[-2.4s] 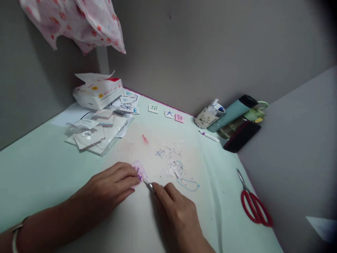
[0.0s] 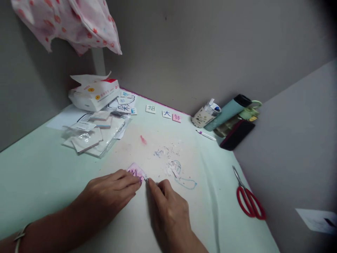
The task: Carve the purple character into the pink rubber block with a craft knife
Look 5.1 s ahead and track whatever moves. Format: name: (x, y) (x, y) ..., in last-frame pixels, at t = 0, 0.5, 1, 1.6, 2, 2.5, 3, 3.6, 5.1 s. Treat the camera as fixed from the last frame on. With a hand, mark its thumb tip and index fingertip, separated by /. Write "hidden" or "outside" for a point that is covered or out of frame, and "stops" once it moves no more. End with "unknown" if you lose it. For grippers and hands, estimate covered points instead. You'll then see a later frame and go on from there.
left hand: (132, 187)/(142, 185) (133, 187)/(142, 185) (133, 187)/(142, 185) (132, 185)/(142, 184) (131, 186)/(142, 185) (131, 187)/(142, 185) (130, 188)/(142, 186) (128, 186)/(141, 187) (125, 178)/(137, 165)
right hand: (163, 197)/(151, 179) (164, 197)/(151, 179) (164, 197)/(152, 179) (164, 194)/(152, 177) (164, 192)/(152, 176) (163, 192)/(151, 177) (162, 185)/(151, 176) (164, 189)/(152, 177) (161, 196)/(151, 187)

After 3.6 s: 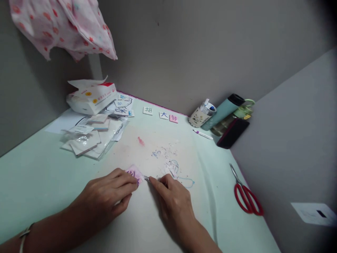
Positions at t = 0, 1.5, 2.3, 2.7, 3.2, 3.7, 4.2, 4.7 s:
metal craft knife: (147, 179) (144, 186) (144, 187) (143, 188) (142, 187) (142, 187) (144, 187) (142, 184)
left hand: (127, 186)/(140, 187) (123, 179)/(135, 165) (124, 180)/(135, 166) (124, 180)/(136, 166) (123, 178)/(134, 158) (124, 178)/(134, 158) (124, 179)/(134, 160) (126, 181)/(135, 163)
right hand: (162, 188)/(150, 177) (158, 195)/(149, 186) (160, 195)/(149, 188) (158, 194)/(148, 192) (158, 193)/(148, 191) (156, 195)/(145, 187) (161, 195)/(148, 187) (155, 190)/(145, 182)

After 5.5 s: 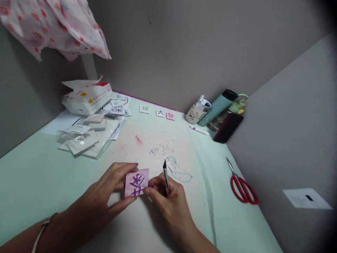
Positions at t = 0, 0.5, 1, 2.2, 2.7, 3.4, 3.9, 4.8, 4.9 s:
pink rubber block with purple character: (137, 183) (139, 187) (136, 182) (129, 173) (125, 173) stops
metal craft knife: (166, 179) (159, 183) (175, 177) (146, 181) (143, 181) (141, 179) stops
left hand: (131, 190)/(136, 168) (131, 193)/(142, 173) (135, 192)/(137, 175) (121, 187)/(134, 180) (114, 201)/(135, 183) (119, 204)/(136, 185) (124, 200)/(136, 183) stops
right hand: (144, 189)/(147, 189) (148, 188)/(150, 199) (153, 185)/(158, 190) (157, 192)/(146, 181) (157, 193)/(145, 186) (157, 199)/(143, 181) (156, 200)/(143, 180) (155, 195)/(143, 178) (155, 193)/(143, 179)

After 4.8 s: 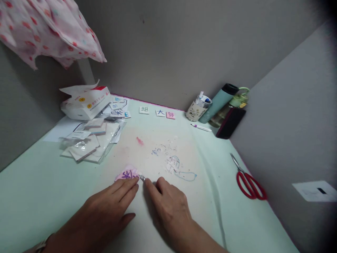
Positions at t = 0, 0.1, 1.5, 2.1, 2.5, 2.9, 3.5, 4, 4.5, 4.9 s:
metal craft knife: (143, 179) (144, 179) (145, 179) (146, 179) (144, 178) (144, 178) (144, 178) (150, 167) (145, 180) (145, 181)
left hand: (130, 203)/(140, 187) (129, 201)/(139, 186) (125, 203)/(139, 186) (126, 202)/(139, 187) (124, 202)/(138, 187) (124, 203)/(138, 188) (123, 201)/(139, 187) stops
right hand: (160, 196)/(147, 180) (160, 195)/(147, 181) (163, 197)/(147, 181) (163, 195)/(149, 182) (162, 195)/(148, 181) (161, 192)/(148, 180) (161, 191)/(147, 179) (163, 183)/(152, 171) (161, 196)/(147, 183) (161, 196)/(146, 183)

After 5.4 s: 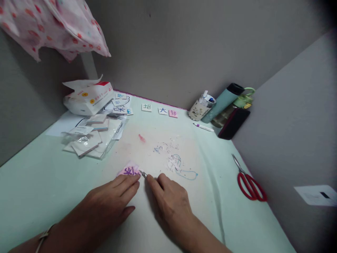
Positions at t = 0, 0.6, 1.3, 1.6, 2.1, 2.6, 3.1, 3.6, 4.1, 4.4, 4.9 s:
metal craft knife: (145, 175) (146, 176) (145, 173) (145, 174) (144, 169) (157, 172) (148, 181) (147, 178) (145, 175) stops
left hand: (124, 198)/(140, 184) (125, 198)/(140, 184) (125, 198)/(140, 184) (126, 197)/(140, 183) (127, 199)/(139, 185) (132, 188)/(130, 168) (131, 183)/(125, 168) (131, 181)/(126, 170) stops
right hand: (161, 191)/(148, 177) (161, 190)/(148, 175) (159, 188)/(148, 174) (161, 189)/(149, 174) (161, 183)/(151, 169) (162, 179)/(155, 172) (157, 190)/(148, 184) (162, 192)/(149, 179) (161, 191)/(149, 178) stops

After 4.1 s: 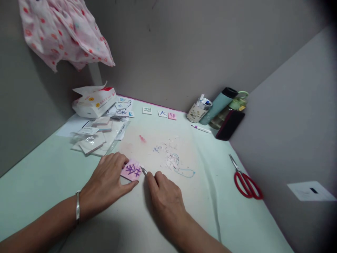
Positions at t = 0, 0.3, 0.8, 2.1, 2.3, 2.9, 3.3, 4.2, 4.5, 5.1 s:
pink rubber block with purple character: (132, 170) (132, 170) (132, 170) (132, 175) (138, 176) (142, 178) stops
left hand: (133, 176)/(128, 170) (133, 175)/(128, 169) (133, 175)/(128, 169) (135, 186)/(130, 166) (132, 189)/(131, 174) (136, 186)/(144, 174) stops

